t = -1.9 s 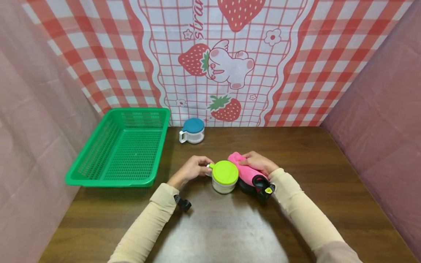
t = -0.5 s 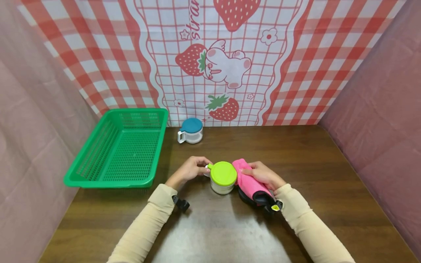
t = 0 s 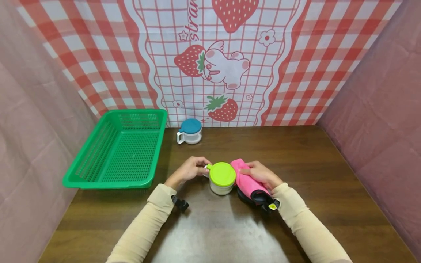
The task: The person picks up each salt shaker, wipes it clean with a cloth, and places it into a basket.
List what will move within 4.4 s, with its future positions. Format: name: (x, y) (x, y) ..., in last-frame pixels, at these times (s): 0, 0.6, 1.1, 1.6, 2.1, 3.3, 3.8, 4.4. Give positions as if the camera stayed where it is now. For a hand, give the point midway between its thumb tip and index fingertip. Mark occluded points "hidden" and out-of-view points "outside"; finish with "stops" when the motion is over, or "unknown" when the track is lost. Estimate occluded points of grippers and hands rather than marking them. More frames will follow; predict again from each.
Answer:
pink cloth with black trim: (249, 182) (247, 178) (246, 176) (244, 173) (243, 170) (242, 169) (249, 179) (252, 185)
right hand: (242, 169) (241, 167) (239, 166) (237, 165) (233, 162) (233, 161) (240, 165) (242, 171)

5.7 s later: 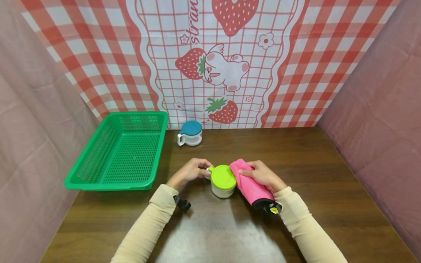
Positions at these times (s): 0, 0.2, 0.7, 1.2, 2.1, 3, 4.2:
pink cloth with black trim: (251, 185) (251, 184) (249, 181) (248, 179) (244, 173) (239, 168) (238, 171)
right hand: (241, 170) (241, 169) (240, 167) (239, 165) (235, 164) (225, 160) (228, 166)

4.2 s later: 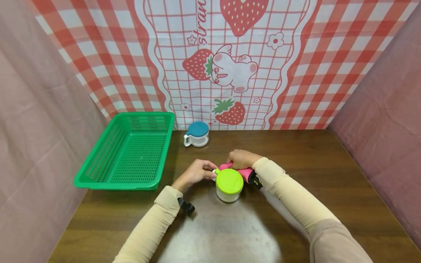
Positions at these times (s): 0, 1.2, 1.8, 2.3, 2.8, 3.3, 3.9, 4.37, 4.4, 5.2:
pink cloth with black trim: (244, 173) (250, 178) (256, 183) (261, 185) (258, 182) (249, 175) (246, 174) (250, 177) (251, 177) (258, 182)
right hand: (235, 169) (246, 172) (251, 176) (253, 180) (249, 172) (236, 165) (230, 166) (239, 169) (240, 169) (246, 172)

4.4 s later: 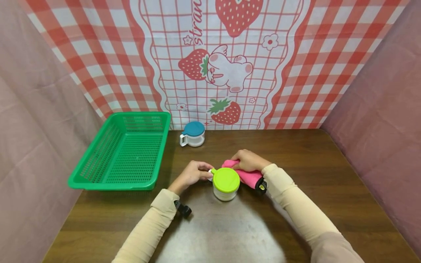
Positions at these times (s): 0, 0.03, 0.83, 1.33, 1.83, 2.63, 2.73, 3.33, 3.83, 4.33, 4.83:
salt shaker with lime green lid: (226, 183) (226, 183) (226, 185) (227, 185) (227, 178) (227, 179) (227, 179) (228, 177) stops
pink cloth with black trim: (246, 176) (247, 176) (254, 181) (256, 184) (258, 185) (262, 190) (263, 190) (266, 184) (264, 181) (263, 178) (261, 179)
right hand: (235, 168) (236, 168) (242, 171) (246, 173) (249, 170) (253, 174) (254, 174) (257, 164) (256, 159) (254, 158) (247, 159)

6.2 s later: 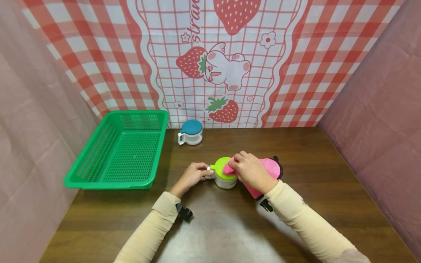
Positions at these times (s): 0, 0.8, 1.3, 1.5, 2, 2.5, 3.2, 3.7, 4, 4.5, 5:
pink cloth with black trim: (259, 172) (251, 166) (249, 161) (250, 160) (254, 160) (258, 167) (259, 179) (258, 181) (256, 180) (251, 177) (251, 168)
right hand: (237, 167) (223, 166) (222, 164) (224, 162) (230, 159) (236, 159) (240, 166) (238, 168) (235, 169) (228, 169) (225, 166)

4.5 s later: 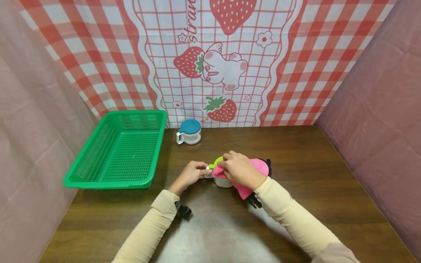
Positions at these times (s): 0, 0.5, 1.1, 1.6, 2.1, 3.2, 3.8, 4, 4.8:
pink cloth with black trim: (249, 175) (249, 167) (247, 162) (251, 170) (254, 174) (255, 178) (248, 175) stops
right hand: (226, 168) (223, 164) (225, 157) (234, 157) (238, 160) (236, 167) (226, 168) stops

